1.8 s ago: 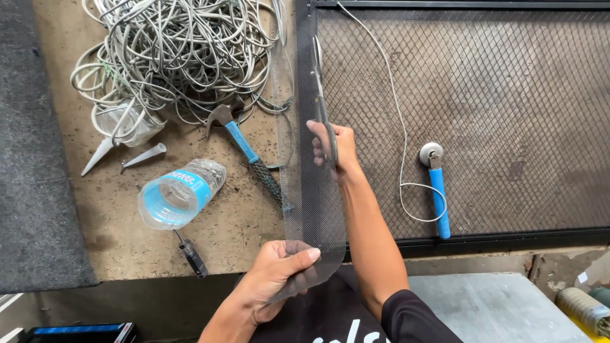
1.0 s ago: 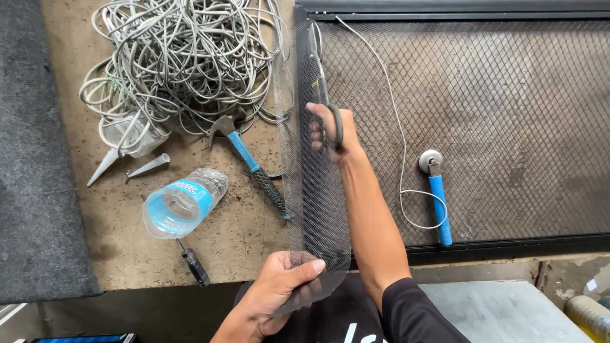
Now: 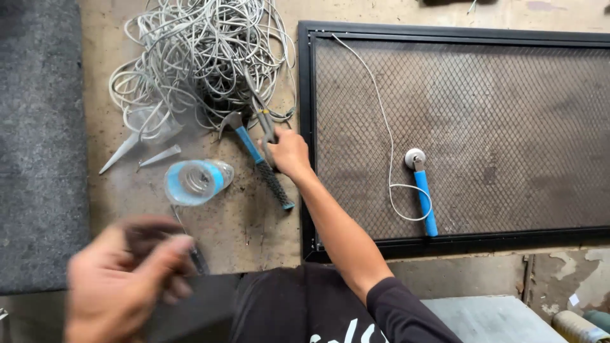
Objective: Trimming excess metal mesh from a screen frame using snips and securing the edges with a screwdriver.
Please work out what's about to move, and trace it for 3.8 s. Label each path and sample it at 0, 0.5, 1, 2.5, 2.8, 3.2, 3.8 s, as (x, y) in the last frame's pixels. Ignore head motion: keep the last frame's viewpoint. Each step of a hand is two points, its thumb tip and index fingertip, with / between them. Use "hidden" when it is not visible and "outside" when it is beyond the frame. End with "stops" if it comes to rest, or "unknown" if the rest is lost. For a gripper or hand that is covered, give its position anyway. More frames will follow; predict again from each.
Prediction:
strip of fine grey mesh: (162, 176) (84, 157) (87, 146) stops
left hand: (185, 240)/(178, 230) (86, 190)/(47, 172) (286, 223)/(283, 211) (470, 171)/(477, 164) (498, 31)/(492, 23) (468, 14)/(468, 12) outside/(435, 4)
right hand: (266, 143)/(269, 145) (321, 225)/(323, 210) (373, 237)/(392, 249) (545, 258)/(541, 248) outside outside (564, 38)/(552, 33)

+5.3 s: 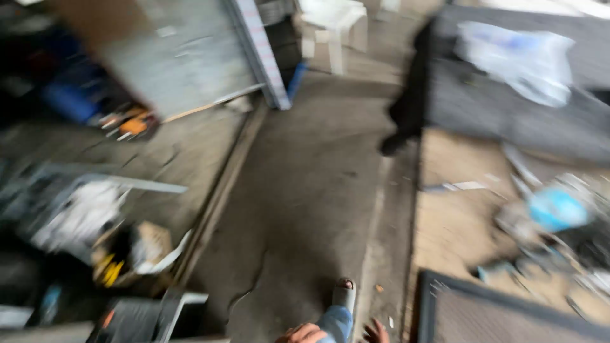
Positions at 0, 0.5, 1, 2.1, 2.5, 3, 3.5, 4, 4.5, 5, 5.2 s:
black screen frame with mesh: (515, 319) (515, 319) (515, 319) outside outside outside outside outside outside outside outside
left hand: (316, 342)/(328, 334) (262, 282)/(270, 272) (335, 250)/(343, 250) (407, 270)/(405, 256) (359, 279)/(356, 265) outside outside outside outside/(439, 323) outside outside

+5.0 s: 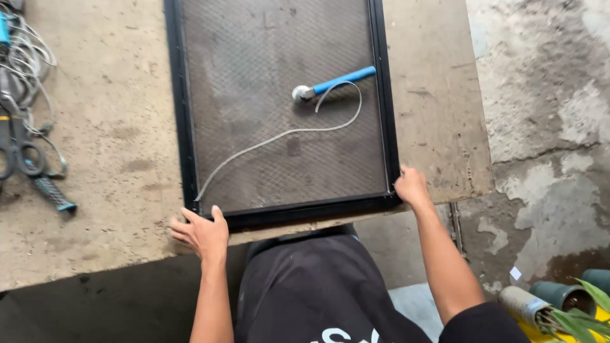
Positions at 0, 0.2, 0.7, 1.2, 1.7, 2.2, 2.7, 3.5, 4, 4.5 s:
black screen frame with mesh: (281, 67) (294, 116) stops
blue-handled spline roller: (334, 83) (334, 83) (334, 83) (334, 83) (334, 83) (334, 83) (334, 83) (334, 83) (334, 83) (339, 95)
length of white spline cord: (294, 131) (294, 131) (294, 131) (294, 131) (294, 131) (294, 131) (294, 131) (294, 141) (300, 140) (288, 157)
left hand: (219, 208)/(185, 205) (280, 164)/(258, 146) (346, 182)/(332, 163) (350, 216)/(347, 191) (355, 208)/(346, 195) (357, 202)/(348, 196) (359, 200)/(350, 195) (338, 144)/(330, 146) (364, 151)/(356, 138) (276, 162)/(260, 167)
right hand: (400, 175)/(401, 163) (371, 145)/(374, 123) (369, 195)/(359, 173) (377, 203)/(363, 188) (377, 202)/(366, 191) (393, 134)/(380, 129) (391, 137)/(383, 134) (363, 180)/(352, 172) (394, 167)/(386, 164) (353, 102)/(342, 86)

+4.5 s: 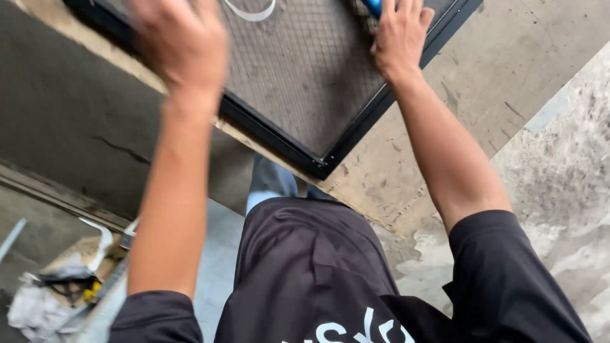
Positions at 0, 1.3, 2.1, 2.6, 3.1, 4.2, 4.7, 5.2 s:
metal snips with dark loop handles: hidden hidden outside outside outside (286, 192) (289, 186) (284, 179)
blue-handled spline roller: (376, 8) (422, 123) (433, 137) stops
left hand: outside (279, 178)/(249, 170) outside outside (2, 34)/(15, 9) (337, 165)/(330, 168) (336, 163)/(325, 165) (334, 158)/(328, 162)
right hand: (381, 33)/outside (417, 141)/(428, 117) (303, 113)/(297, 94) (134, 53)/(131, 38) (56, 3)/outside (239, 156)/(244, 169) (245, 152)/(256, 181) (232, 160)/(259, 180)

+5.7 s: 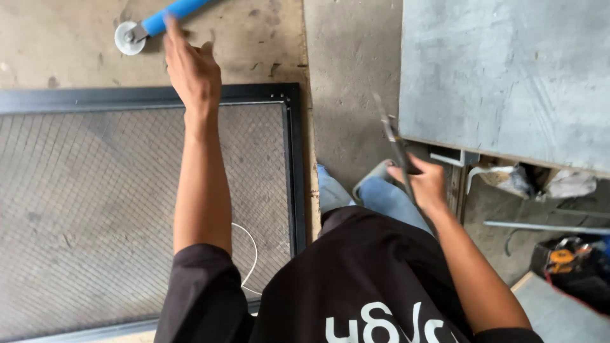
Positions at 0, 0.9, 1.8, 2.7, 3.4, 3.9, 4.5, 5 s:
metal snips with dark loop handles: (396, 145) outside outside stops
blue-handled spline roller: (170, 15) (170, 15) (253, 72) (256, 80) (267, 75) (270, 89) (274, 127) (266, 82)
left hand: (208, 47)/(194, 31) (301, 136)/(286, 138) (285, 84)/(291, 149) (286, 86)/(279, 135) (284, 85)/(279, 138) (278, 84)/(286, 147) (283, 79)/(290, 150) (283, 80)/(290, 151)
right hand: (390, 171)/(400, 153) outside (260, 57)/(245, 86) (265, 65)/(252, 85) (267, 61)/(262, 90) (268, 79)/(266, 102) (274, 120)/(270, 140) (267, 74)/(274, 88)

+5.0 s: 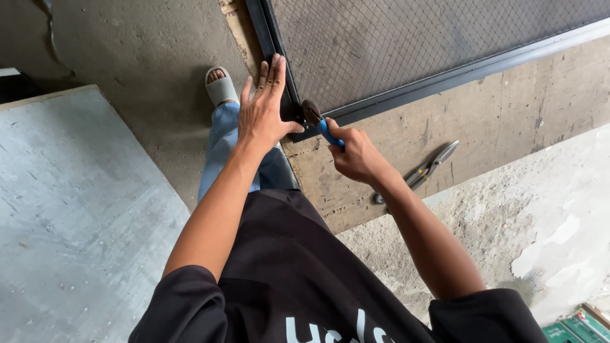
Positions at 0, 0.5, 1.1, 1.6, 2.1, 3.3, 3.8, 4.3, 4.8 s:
blue-handled spline roller: (332, 134) (330, 131) (327, 115) (318, 88) (307, 56) (332, 133) (371, 176) (350, 181) (355, 178)
left hand: (305, 132)/(280, 60) (340, 36)/(362, 6) (329, 20)/(361, 3) outside outside unknown
right hand: (334, 143)/(321, 130) (342, 144)/(327, 116) (337, 131)/(328, 104) (325, 104)/(317, 73) (314, 73)/(308, 41) (335, 145)/(331, 114) (358, 177)/(384, 170) (341, 192)/(360, 180) (331, 185)/(355, 179)

